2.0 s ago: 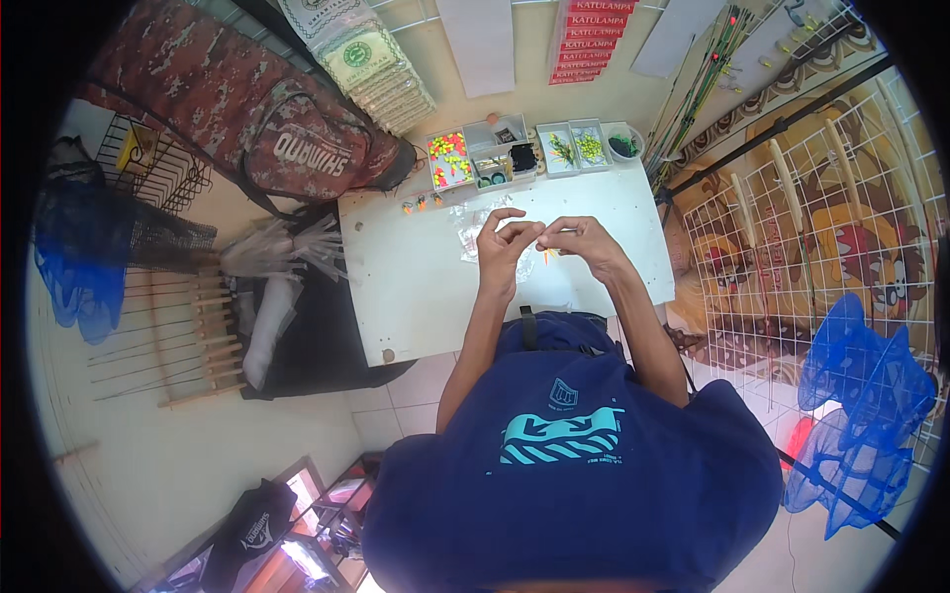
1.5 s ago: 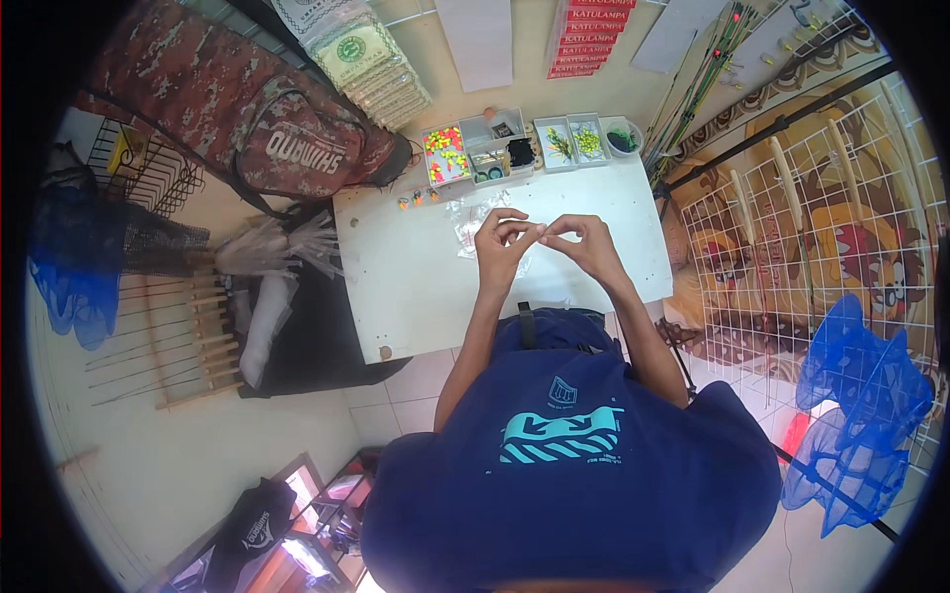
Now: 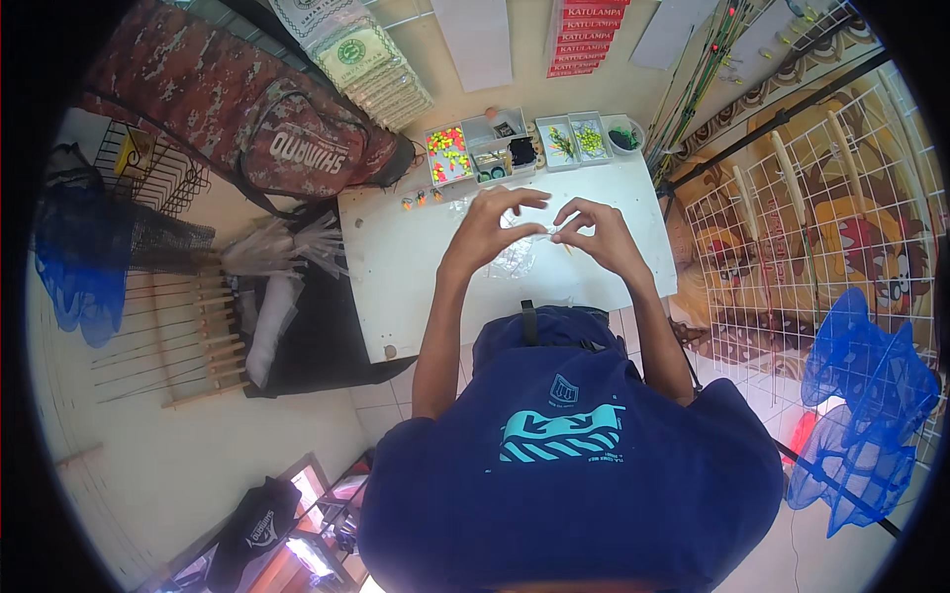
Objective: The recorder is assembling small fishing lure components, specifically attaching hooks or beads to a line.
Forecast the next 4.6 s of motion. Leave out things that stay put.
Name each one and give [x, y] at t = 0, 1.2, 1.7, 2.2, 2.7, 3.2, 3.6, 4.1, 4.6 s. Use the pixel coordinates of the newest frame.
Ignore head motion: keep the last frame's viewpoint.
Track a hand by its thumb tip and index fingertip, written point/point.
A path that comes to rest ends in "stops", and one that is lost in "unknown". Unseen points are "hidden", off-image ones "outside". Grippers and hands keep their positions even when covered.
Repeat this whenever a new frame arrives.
orange and yellow float rig with line: [564, 245] [568, 253] [556, 256] [565, 241] [600, 241] [602, 230] [604, 226] [598, 216] [595, 217]
small clear plastic bag: hidden hidden hidden [551, 233] [551, 233] [552, 234] [559, 224] [578, 221] [575, 220]
left hand: [543, 230]/[544, 200] [556, 231]/[559, 213] [559, 238]/[560, 222] [540, 219]/[540, 204] [553, 249]/[557, 224] [553, 251]/[556, 227] [569, 234]/[565, 217] [591, 235]/[582, 209] [590, 234]/[580, 207]
right hand: [558, 238]/[562, 226] [559, 243]/[550, 242] [556, 251]/[557, 250] [567, 242]/[568, 241] [606, 243]/[610, 242] [611, 231]/[612, 233] [611, 224]/[613, 226] stops

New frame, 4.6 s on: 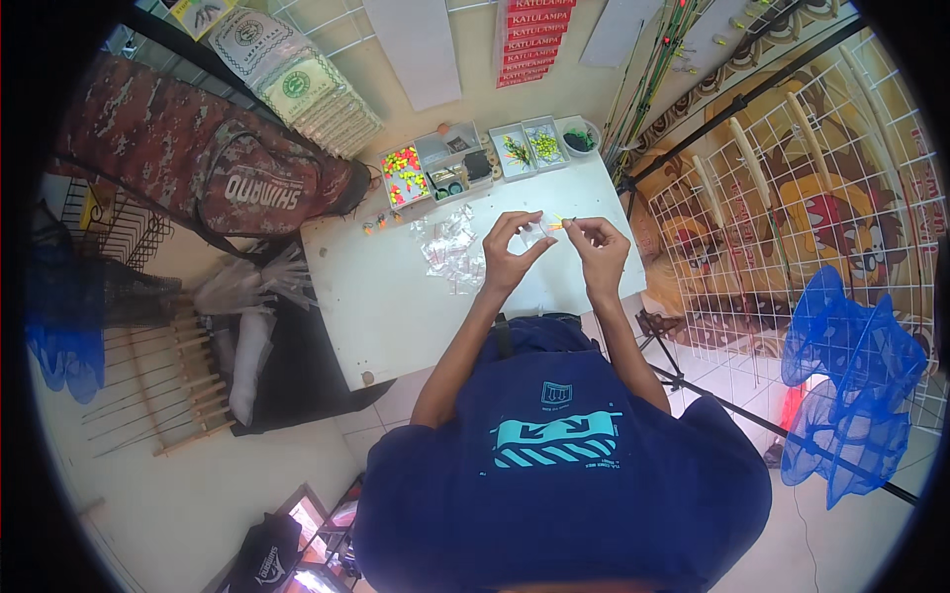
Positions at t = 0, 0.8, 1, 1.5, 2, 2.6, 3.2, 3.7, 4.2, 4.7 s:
orange and yellow float rig with line: [555, 225] [551, 239] [545, 239] [540, 243] [539, 245] [538, 242] [544, 246] stops
left hand: [552, 242]/[539, 217] [556, 252]/[548, 223] [557, 251]/[548, 222] [561, 252]/[549, 221] [560, 248]/[550, 220] [556, 246]/[547, 219] [565, 255]/[555, 221] [567, 261]/[562, 229] stops
right hand: [568, 225]/[571, 226] [561, 236]/[566, 232] [560, 241]/[560, 233] [573, 232]/[569, 224] [564, 245]/[567, 230] [556, 249]/[559, 234] [599, 237]/[579, 228] [598, 247]/[579, 240] [593, 249]/[577, 244] [588, 251]/[561, 239]

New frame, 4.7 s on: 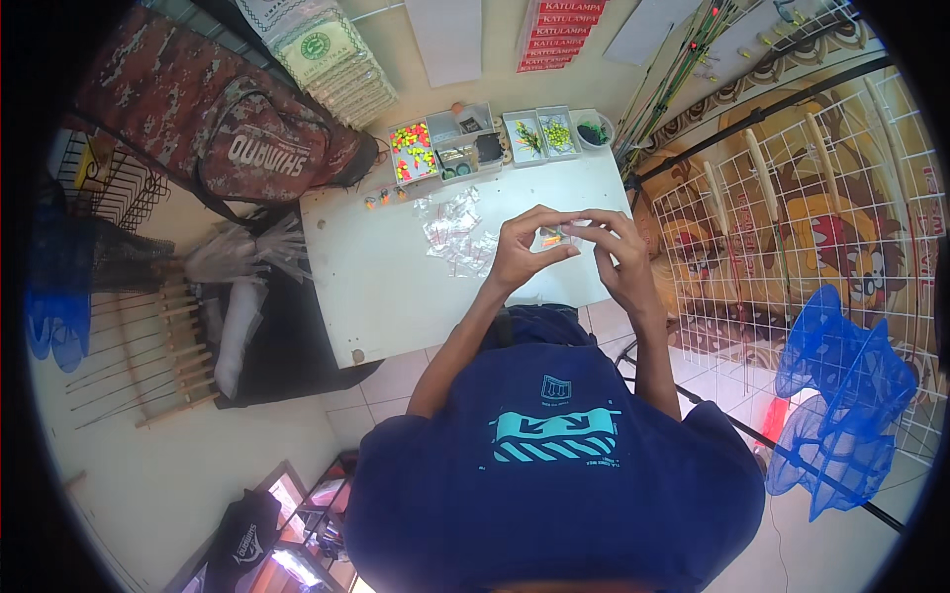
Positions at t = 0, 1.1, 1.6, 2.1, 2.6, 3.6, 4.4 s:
orange and yellow float rig with line: [552, 240] [560, 233] [555, 236] [549, 234] [526, 231] [478, 218] [480, 232]
small clear plastic bag: [558, 236] [562, 226] [556, 232] [549, 231] [525, 228] [482, 210] [480, 226]
left hand: [575, 255]/[576, 217] [567, 245]/[559, 211] [546, 229]/[544, 225] [543, 227]/[539, 226] [519, 231]/[517, 230] [483, 226]/[481, 219] [477, 231]/[477, 229]
right hand: [598, 244]/[573, 229] [575, 231]/[576, 221] [567, 231]/[566, 214] [555, 228]/[560, 215] [533, 228]/[539, 213] [495, 210]/[499, 194] [489, 227]/[489, 221]

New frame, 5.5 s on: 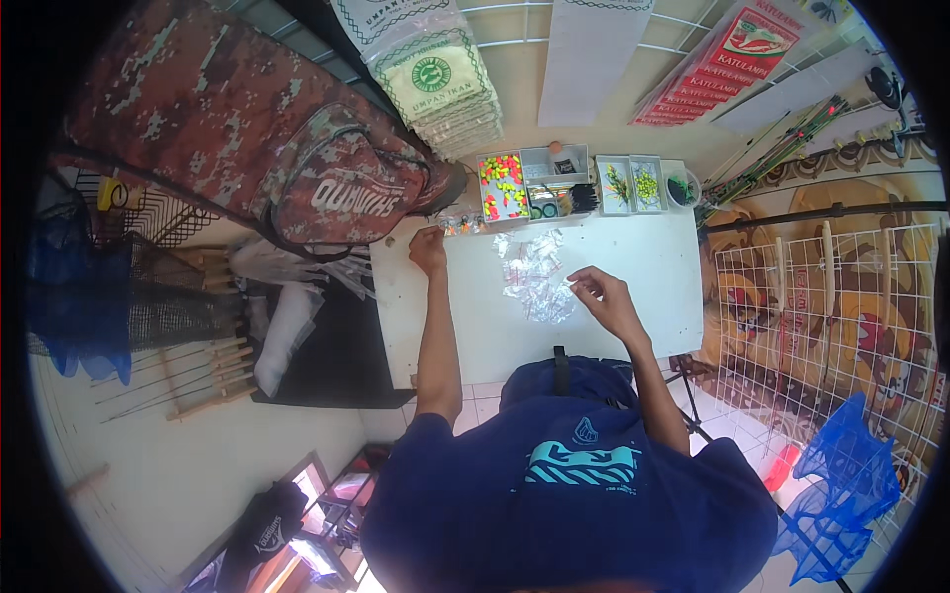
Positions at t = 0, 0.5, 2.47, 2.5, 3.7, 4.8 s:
left hand: [439, 230]/[435, 229] [437, 221]/[424, 222] [461, 217]/[437, 213] [463, 218]/[437, 214] [467, 246]/[446, 240] [539, 306]/[533, 286]
right hand: [575, 289]/[573, 280] [570, 294]/[568, 285] [575, 301]/[573, 291] [575, 301]/[573, 292] [595, 296]/[591, 291] [563, 294]/[569, 279]

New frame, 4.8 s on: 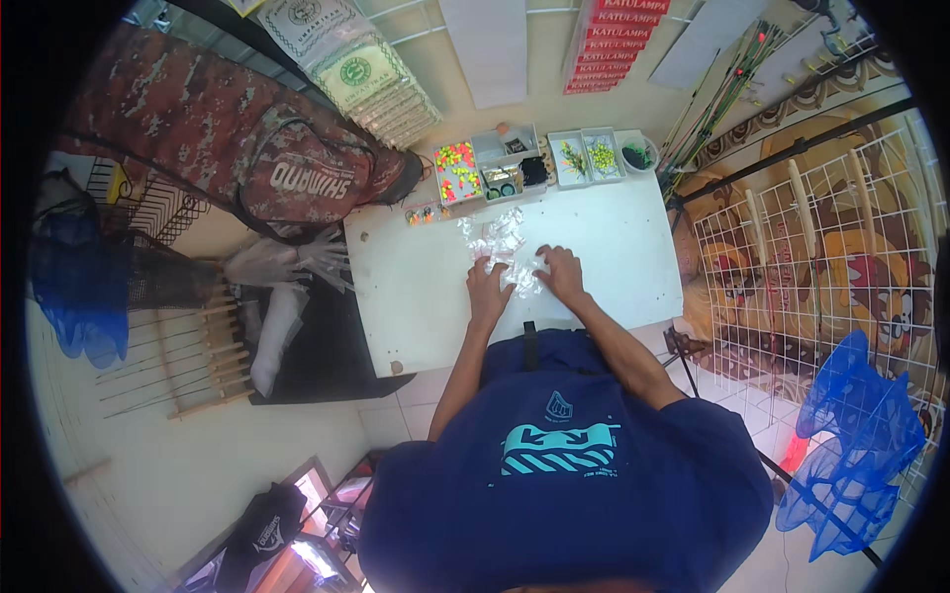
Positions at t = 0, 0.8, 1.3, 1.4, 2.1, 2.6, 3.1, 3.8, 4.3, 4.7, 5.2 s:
small clear plastic bag: [537, 265] [535, 266] [541, 273] [551, 281] [570, 317] [582, 325] [597, 310] [602, 281] [602, 286] [604, 287] [589, 268]
left hand: [513, 286]/[506, 266] [536, 260]/[533, 257] [542, 270]/[537, 268] [548, 277]/[543, 274] [576, 321]/[566, 312] [588, 331]/[577, 322] [597, 315]/[590, 307] [606, 288]/[601, 275] [606, 297]/[602, 274] [605, 300]/[602, 280] [596, 272]/[586, 261]
right hand: [537, 272]/[541, 257] [540, 267]/[546, 265] [545, 279]/[546, 265] [552, 281]/[550, 270] [575, 310]/[572, 308] [584, 320]/[589, 314] [597, 312]/[599, 304] [597, 277]/[595, 274] [599, 283]/[596, 281] [600, 285]/[601, 283] [634, 243]/[633, 241]

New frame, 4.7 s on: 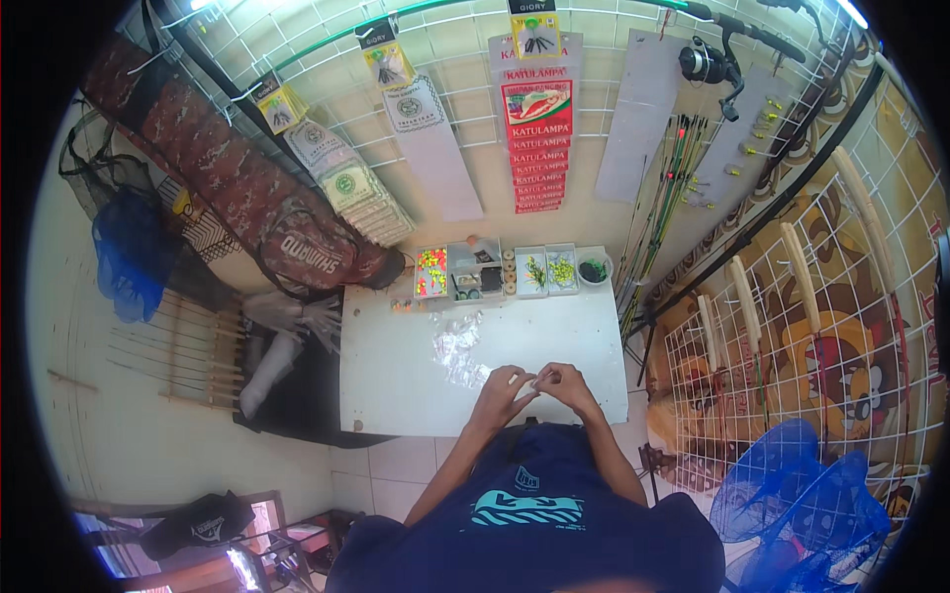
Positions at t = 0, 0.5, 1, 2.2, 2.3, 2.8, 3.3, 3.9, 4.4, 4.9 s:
small clear plastic bag: [534, 384] [515, 363] stops
small yellow float bead: hidden hidden hidden hidden [558, 282] [558, 255] [527, 298] [526, 311] [513, 305] [498, 307]
left hand: [534, 395]/[532, 377] [524, 368]/[517, 358] [524, 372]/[519, 362] [514, 400]/[511, 392] [513, 397]/[510, 389] [503, 364]/[500, 356] [535, 310]/[527, 290] [532, 320]/[525, 298] [519, 311]/[518, 300] [503, 311]/[498, 302]
right hand: [535, 383]/[538, 382] [559, 344]/[559, 342] [571, 348]/[572, 346] [561, 284]/[559, 280] [561, 280]/[559, 276] [564, 256]/[559, 255] [534, 303]/[529, 302] [540, 297]/[536, 293] [517, 329]/[527, 315] [529, 326]/[526, 317]

